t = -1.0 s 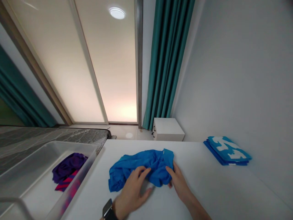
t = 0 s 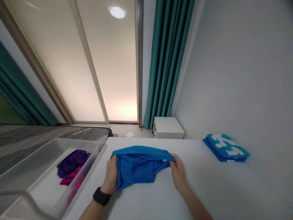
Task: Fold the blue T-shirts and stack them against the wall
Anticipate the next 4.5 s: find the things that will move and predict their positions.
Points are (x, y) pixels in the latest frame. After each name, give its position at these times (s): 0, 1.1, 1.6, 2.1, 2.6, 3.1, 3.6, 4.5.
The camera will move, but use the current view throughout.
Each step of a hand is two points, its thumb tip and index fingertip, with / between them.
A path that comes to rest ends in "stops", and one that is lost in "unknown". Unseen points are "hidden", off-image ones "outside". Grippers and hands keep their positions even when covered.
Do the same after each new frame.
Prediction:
blue T-shirt with red star badge: (140, 164) (158, 152) (154, 142) (143, 145) (147, 146) (146, 148) (148, 151) (148, 160)
left hand: (117, 153)/(122, 155) (150, 146)/(152, 147) (123, 132)/(125, 135) unknown
right hand: (168, 159)/(165, 155) (166, 180)/(158, 175) (181, 148)/(176, 144) (161, 143)/(158, 141) (167, 151)/(163, 148) (164, 164)/(160, 162) (173, 163)/(169, 162) (173, 161)/(169, 152)

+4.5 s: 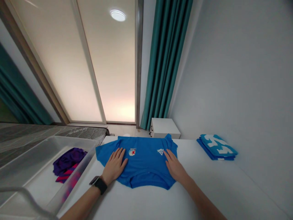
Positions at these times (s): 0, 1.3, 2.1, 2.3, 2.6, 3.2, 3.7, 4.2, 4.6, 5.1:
blue T-shirt with red star badge: (144, 159) (146, 159) (147, 170) (146, 169) (146, 169) (144, 169) (143, 168) (147, 164) (146, 165) (145, 166)
left hand: (126, 159)/(126, 150) (134, 159)/(133, 150) (137, 165)/(136, 153) (135, 151)/(134, 142) (130, 144)/(128, 138) (132, 145)/(128, 139) (129, 145)/(125, 139) (143, 158)/(143, 149) (149, 178)/(152, 163) (148, 198)/(153, 177)
right hand: (168, 160)/(165, 151) (160, 160)/(161, 151) (157, 165)/(157, 156) (153, 158)/(154, 150) (154, 158)/(155, 149) (153, 158)/(156, 150) (155, 163)/(157, 153) (160, 162)/(160, 152) (159, 178)/(159, 164) (157, 184)/(156, 169)

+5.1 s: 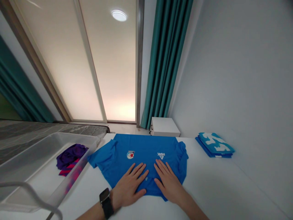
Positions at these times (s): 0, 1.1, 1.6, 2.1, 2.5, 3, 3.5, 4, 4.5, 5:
left hand: (146, 191)/(151, 171) (172, 166)/(175, 163) (173, 164)/(177, 163) (173, 164)/(177, 162) (174, 164)/(178, 160) (173, 164)/(178, 161) (176, 167)/(179, 162) (185, 206)/(196, 191) (166, 163)/(170, 161) (160, 155)/(161, 155)
right hand: (155, 178)/(154, 164) (175, 184)/(172, 170) (179, 184)/(177, 168) (185, 160)/(186, 152) (193, 162)/(191, 150) (201, 164)/(198, 158) (194, 169)/(191, 158) (196, 167)/(193, 159) (195, 166)/(192, 159) (168, 169)/(161, 162)

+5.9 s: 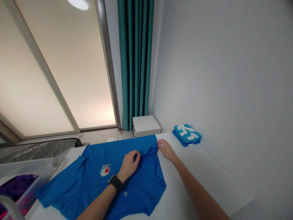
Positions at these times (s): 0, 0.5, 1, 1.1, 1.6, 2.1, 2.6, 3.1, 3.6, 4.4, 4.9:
left hand: (139, 155)/(140, 158) (130, 155)/(130, 158) (131, 156)/(132, 154) (132, 156)/(133, 154) (131, 157)/(134, 157) (132, 160)/(134, 158) (131, 158)/(133, 160) (132, 158)/(133, 157) (141, 169)/(144, 168) (133, 160)/(133, 161) (131, 157)/(132, 160)
right hand: (158, 145)/(155, 145) (147, 141)/(146, 141) (152, 155)/(148, 149) (151, 160)/(147, 153) (155, 170)/(150, 161) (161, 183)/(160, 180) (167, 183)/(164, 185) (168, 183)/(164, 184) (163, 192)/(157, 183) (163, 197)/(156, 188) (163, 193)/(157, 187)

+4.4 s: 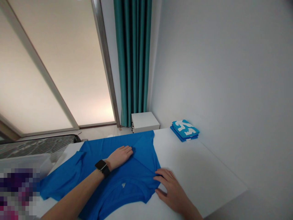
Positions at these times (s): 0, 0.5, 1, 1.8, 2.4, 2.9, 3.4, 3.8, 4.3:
left hand: (130, 154)/(131, 156) (129, 152)/(130, 155) (128, 152)/(130, 154) (152, 190)/(160, 174) (148, 161)/(152, 158) (141, 138)/(143, 137) (142, 138)/(143, 134) (145, 138)/(145, 137) (144, 136)/(144, 135)
right hand: (159, 189)/(153, 181) (160, 186)/(154, 179) (162, 180)/(155, 177) (163, 181)/(158, 167) (161, 169)/(155, 162) (156, 142)/(152, 139) (153, 139)/(150, 139) (154, 139)/(152, 138) (151, 138)/(153, 137)

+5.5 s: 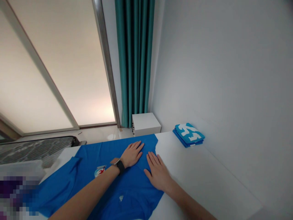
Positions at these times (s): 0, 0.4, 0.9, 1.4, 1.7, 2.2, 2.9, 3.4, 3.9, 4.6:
blue T-shirt with red star badge: (113, 175) (113, 176) (113, 176) (113, 176) (113, 175) (113, 177) (116, 178) (116, 186) (118, 191) (118, 186)
left hand: (142, 152)/(144, 144) (142, 153)/(144, 145) (148, 156)/(150, 147) (152, 153)/(154, 145) (149, 150)/(149, 142) (140, 165)/(142, 152) (113, 200)/(120, 177) (112, 218)/(119, 189) unknown
right hand: (145, 168)/(146, 154) (148, 169)/(148, 156) (148, 175)/(150, 160) (149, 177)/(151, 161) (149, 177)/(151, 162) (149, 179)/(151, 163) (137, 189)/(138, 169) (139, 199)/(140, 176) (142, 208)/(142, 182) (122, 159)/(125, 149)

